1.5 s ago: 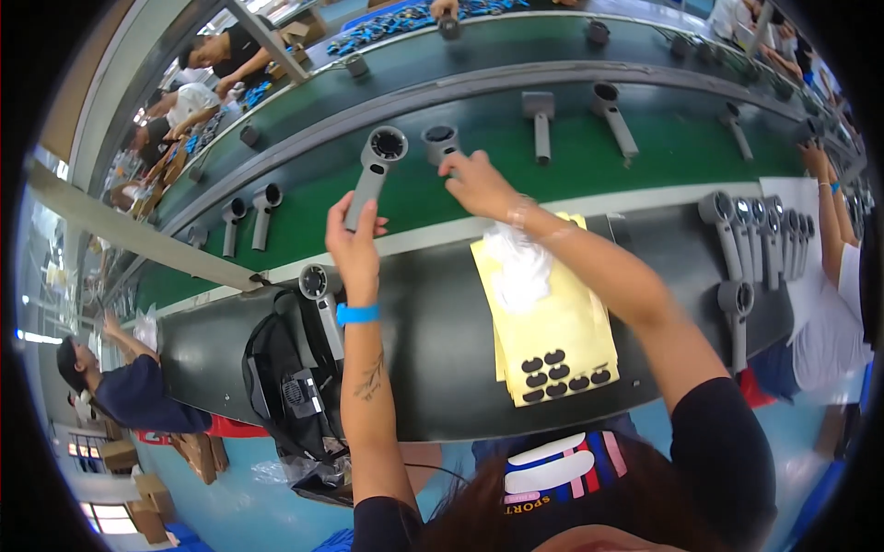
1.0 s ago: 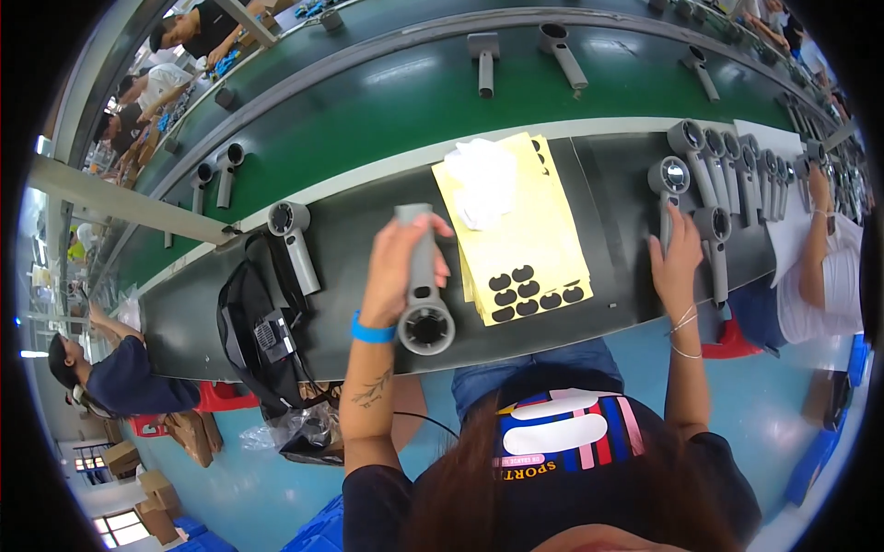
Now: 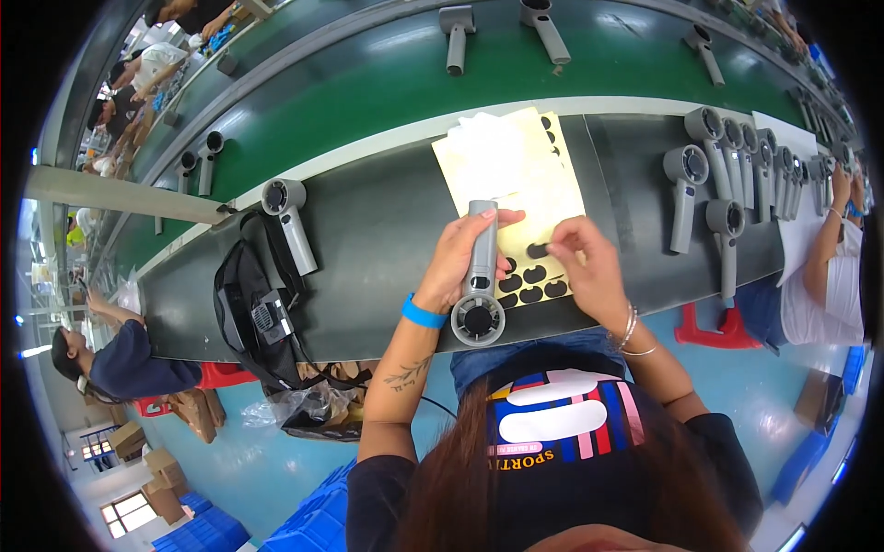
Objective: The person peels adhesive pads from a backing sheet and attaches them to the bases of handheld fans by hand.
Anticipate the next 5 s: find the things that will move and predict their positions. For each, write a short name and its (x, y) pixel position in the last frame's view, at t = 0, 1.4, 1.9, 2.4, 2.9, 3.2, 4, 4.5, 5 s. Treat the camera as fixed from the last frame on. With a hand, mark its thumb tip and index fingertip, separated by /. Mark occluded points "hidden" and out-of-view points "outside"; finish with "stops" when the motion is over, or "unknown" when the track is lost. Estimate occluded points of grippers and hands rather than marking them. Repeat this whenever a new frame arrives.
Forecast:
gray handheld fan: (479, 276) (578, 217) (583, 208) (587, 206) (591, 216) (577, 235) (510, 55) (530, 17) (507, 25)
gray handheld fan: (544, 28) (544, 28) (544, 28) (544, 28) (544, 28) (544, 28) (544, 28) (544, 28) (377, 101)
black adhesive pad: (537, 250) (570, 266) (572, 265) (571, 267) (575, 270) (565, 279) hidden hidden hidden
left hand: (489, 210)/(515, 221) (554, 296)/(556, 234) (554, 287)/(557, 235) (553, 283)/(558, 241) (556, 285)/(563, 245) (545, 291)/(554, 254) (461, 138)/(468, 120) (368, 82)/(331, 80) (362, 84)/(339, 66)
right hand: (550, 251)/(555, 243) (588, 266)/(614, 227) (588, 267)/(613, 228) (587, 268)/(613, 232) (589, 267)/(611, 232) (593, 261)/(606, 225) (535, 90)/(525, 77) (541, 54)/(542, 41) (558, 264)/(557, 254)

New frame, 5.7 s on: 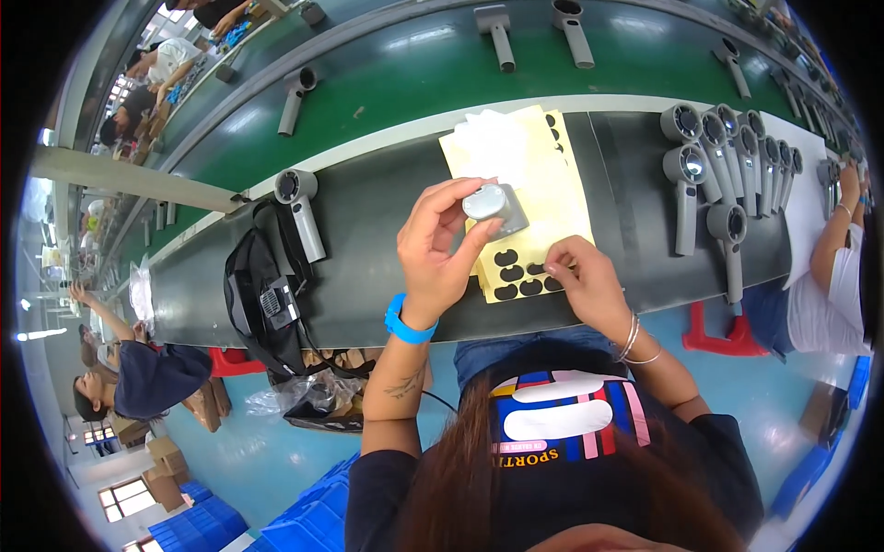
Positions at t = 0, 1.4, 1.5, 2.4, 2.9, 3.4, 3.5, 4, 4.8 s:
gray handheld fan: (495, 210) (502, 217) (508, 222) (528, 229) (529, 227) (529, 227) (531, 227) (515, 231) (490, 232)
black adhesive pad: (536, 269) (558, 255) (562, 249) (562, 268) (561, 270) (559, 271) (559, 272) (537, 268) (516, 256)
left hand: (496, 225)/(481, 183) (506, 247)/(490, 200) (514, 256)/(505, 211) (544, 301)/(549, 246) (544, 295)/(551, 249) (541, 292)/(550, 253) (542, 291)/(549, 251) (520, 281)/(529, 247) (515, 281)/(514, 233)
right hand: (551, 266)/(554, 262) (574, 260)/(587, 239) (583, 252)/(600, 222) (585, 270)/(593, 239) (586, 270)/(589, 239) (583, 272)/(588, 236) (584, 272)/(589, 236) (580, 258)/(577, 214) (545, 259)/(509, 222)

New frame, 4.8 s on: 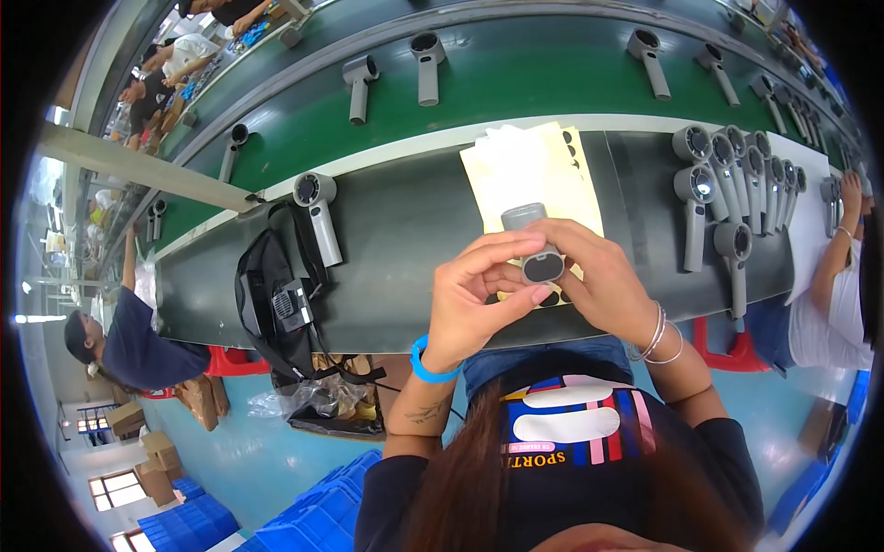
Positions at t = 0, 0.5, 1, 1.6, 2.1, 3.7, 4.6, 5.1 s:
gray handheld fan: (533, 241) (459, 258) (440, 73) (470, 46) stops
gray handheld fan: (428, 68) (428, 68) (428, 68) (393, 74) (410, 244) (481, 277) (486, 278) (486, 230)
crumpled white cloth: (514, 164) (514, 164) (514, 164) (514, 164) (517, 164) (627, 175) stops
black adhesive pad: (543, 266) (548, 287) hidden hidden hidden hidden hidden hidden
black adhesive pad: (528, 288) (528, 288) (528, 288) (528, 288) (528, 288) (528, 288) (575, 256) (603, 236)
left hand: (536, 291)/(538, 245) (545, 290)/(532, 271) (446, 128)/(430, 120) (382, 90)/(357, 85) (410, 186)/(393, 174) (518, 227)/(506, 225) (519, 231)/(507, 226) (515, 220)/(495, 179)
right hand: (564, 271)/(532, 235) (553, 273)/(528, 247) (528, 107)/(498, 95) (560, 126)/(549, 107) (540, 174)/(546, 159) (544, 291)/(544, 285) (536, 297)/(533, 293) (607, 243)/(606, 219)

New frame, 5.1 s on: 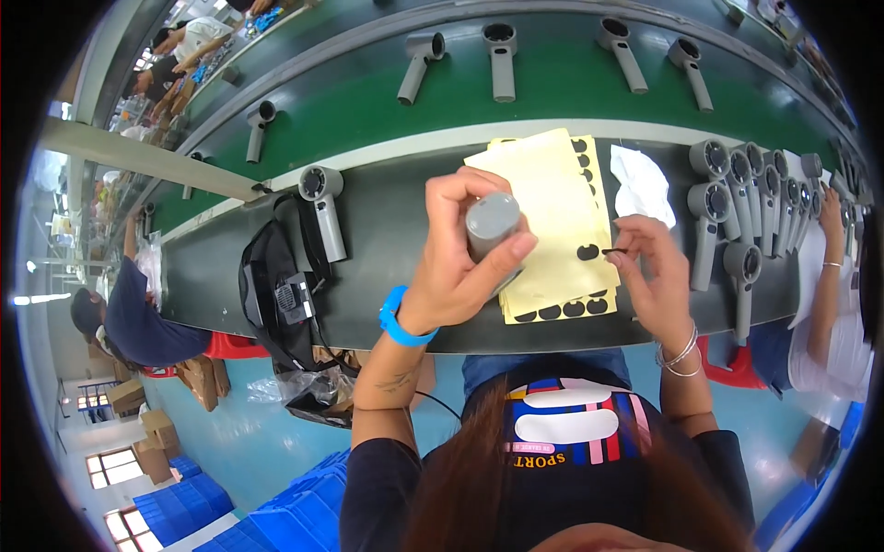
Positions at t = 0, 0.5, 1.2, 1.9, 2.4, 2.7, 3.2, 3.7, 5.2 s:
gray handheld fan: (493, 235) (534, 220) (538, 223) stops
black adhesive pad: (612, 251) (605, 261) (576, 265) stops
left hand: (522, 235)/(503, 191) (544, 259)/(550, 225) (560, 282)/(564, 225) (559, 282)/(571, 235) stops
right hand: (615, 259)/(617, 234) (619, 269)/(625, 257) (591, 270)/(632, 226) (590, 265)/(629, 228) (588, 266)/(627, 232) (587, 265)/(628, 235) stops

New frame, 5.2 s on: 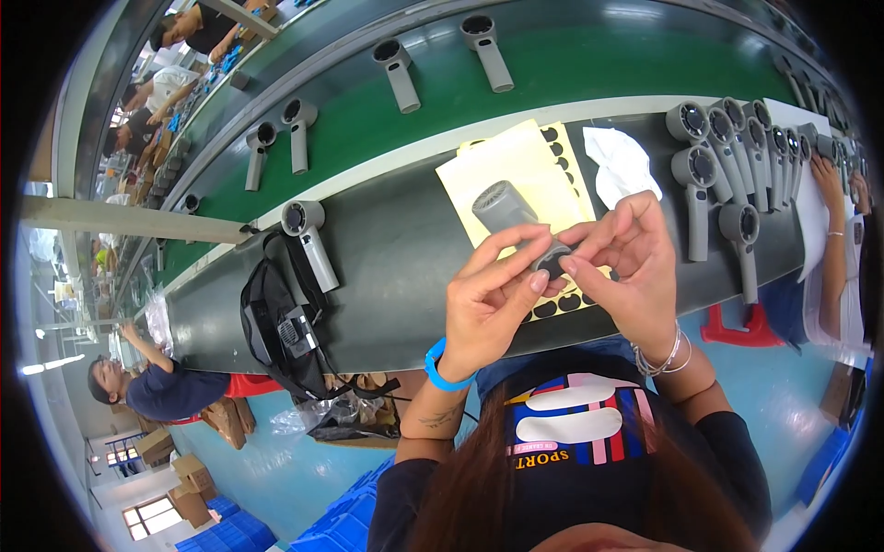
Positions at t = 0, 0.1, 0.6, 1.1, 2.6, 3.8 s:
gray handheld fan: (518, 225) (518, 224) (522, 222) (504, 226) (485, 222) (527, 201)
black adhesive pad: (552, 265) (553, 266) (568, 261) hidden (484, 244) (512, 208)
left hand: (542, 276)/(551, 235) (540, 275)/(549, 234) (553, 270)/(562, 235) (527, 281)/(538, 250) (497, 244)/(479, 210) (514, 230)/(529, 211)
right hand: (567, 261)/(609, 226) (567, 262)/(608, 223) (580, 256)/(618, 220) (567, 267)/(570, 234) (495, 251)/(487, 217) (518, 223)/(497, 191)

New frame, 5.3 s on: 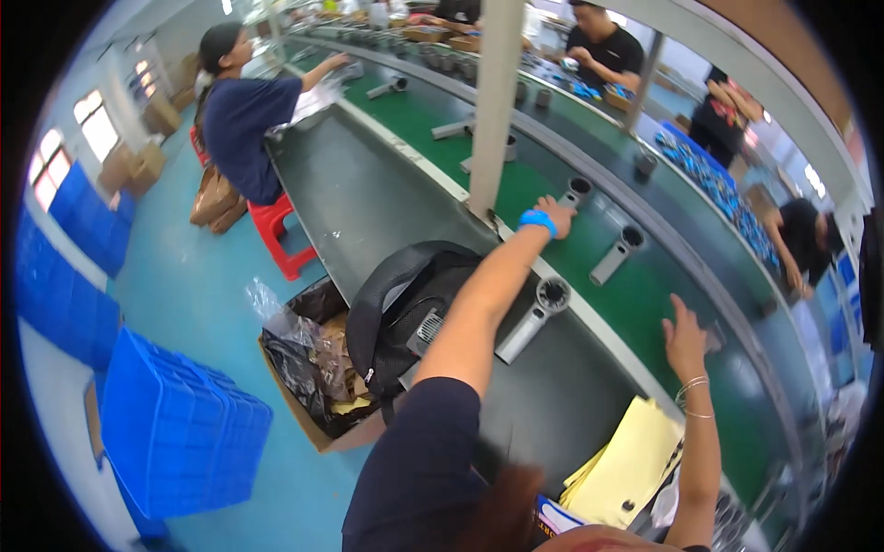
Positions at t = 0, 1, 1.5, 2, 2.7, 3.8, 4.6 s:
gray handheld fan: (506, 149) (506, 149) (440, 152) (416, 117) (656, 418) (669, 470) (673, 475)
gray handheld fan: (572, 197) (601, 235) (623, 264) (713, 366) (685, 501) (696, 500) (679, 513)
gray handheld fan: (617, 253) (615, 253) (640, 277) (674, 399) (662, 491) (673, 502) (673, 502)
crumpled white cloth: (666, 505) (666, 505) (666, 505) (666, 505) (666, 505) (666, 505) (744, 457)
left hand: (563, 222)/(564, 213) (593, 277)/(593, 239) (456, 166)/(457, 158) (380, 119)/(384, 118) (609, 476)/(619, 465) (649, 508)/(669, 467) (643, 524)/(665, 496)
right hand: (666, 326)/(673, 295) (597, 225)/(586, 231) (635, 254)/(621, 259) (682, 408)/(678, 402) (649, 515)/(664, 510) (690, 502)/(692, 500) (776, 460)/(785, 433)

